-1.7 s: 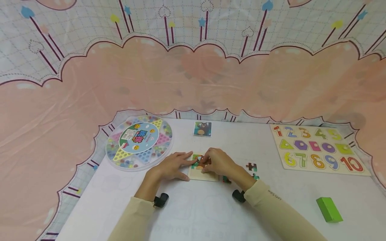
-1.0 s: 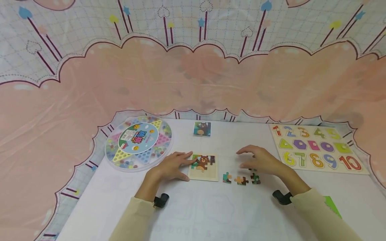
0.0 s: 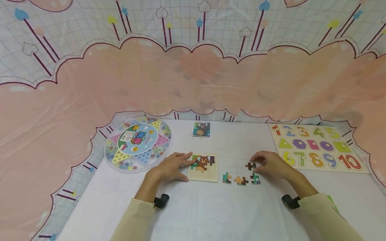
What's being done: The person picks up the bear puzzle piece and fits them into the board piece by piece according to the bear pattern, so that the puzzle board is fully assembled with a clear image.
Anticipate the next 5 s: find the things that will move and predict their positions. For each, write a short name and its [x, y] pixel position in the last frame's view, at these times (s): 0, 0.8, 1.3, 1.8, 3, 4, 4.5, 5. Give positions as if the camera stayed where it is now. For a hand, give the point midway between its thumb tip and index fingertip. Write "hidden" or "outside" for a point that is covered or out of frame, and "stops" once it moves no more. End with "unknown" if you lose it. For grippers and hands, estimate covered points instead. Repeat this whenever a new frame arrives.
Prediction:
dark brown edge puzzle piece: [251, 165] [251, 166] [250, 166] [249, 160] [213, 164] stops
right hand: [247, 166] [248, 167] [248, 169] [247, 162] [209, 165] stops

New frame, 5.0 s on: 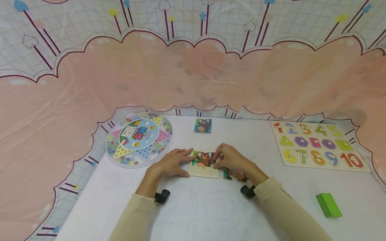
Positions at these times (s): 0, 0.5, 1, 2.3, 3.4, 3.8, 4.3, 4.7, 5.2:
teal and tan corner puzzle piece: [228, 174] [228, 174] [228, 174] [228, 175] [213, 165] [203, 166] [196, 167] stops
right hand: [209, 164] [210, 163] [222, 169] [222, 176] [208, 166] [198, 166] [192, 168] stops

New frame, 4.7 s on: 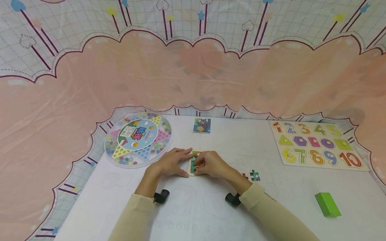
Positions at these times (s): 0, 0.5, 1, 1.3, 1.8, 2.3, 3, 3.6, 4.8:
tan and brown bear belly puzzle piece: [245, 176] [245, 176] [245, 176] [245, 176] [245, 176] [242, 177] [240, 176] [241, 176] [209, 166]
right hand: [190, 170] [189, 170] [191, 171] [198, 168] [232, 165] [236, 175] [236, 178] [237, 178] [207, 167]

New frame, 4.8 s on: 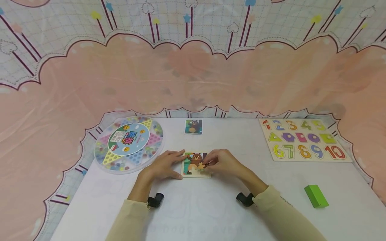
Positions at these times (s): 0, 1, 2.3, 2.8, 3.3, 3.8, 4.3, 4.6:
right hand: [199, 167] [192, 172] [194, 173] [207, 166] [239, 162] [242, 170] [240, 174] [241, 176]

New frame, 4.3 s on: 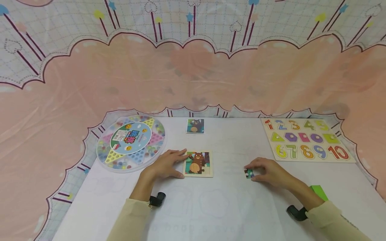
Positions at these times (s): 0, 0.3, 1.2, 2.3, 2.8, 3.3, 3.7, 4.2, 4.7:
green and dark corner puzzle piece: [249, 173] [250, 174] [247, 168] [215, 165] [207, 169] stops
right hand: [242, 174] [243, 176] [242, 169] [210, 166] [201, 170] stops

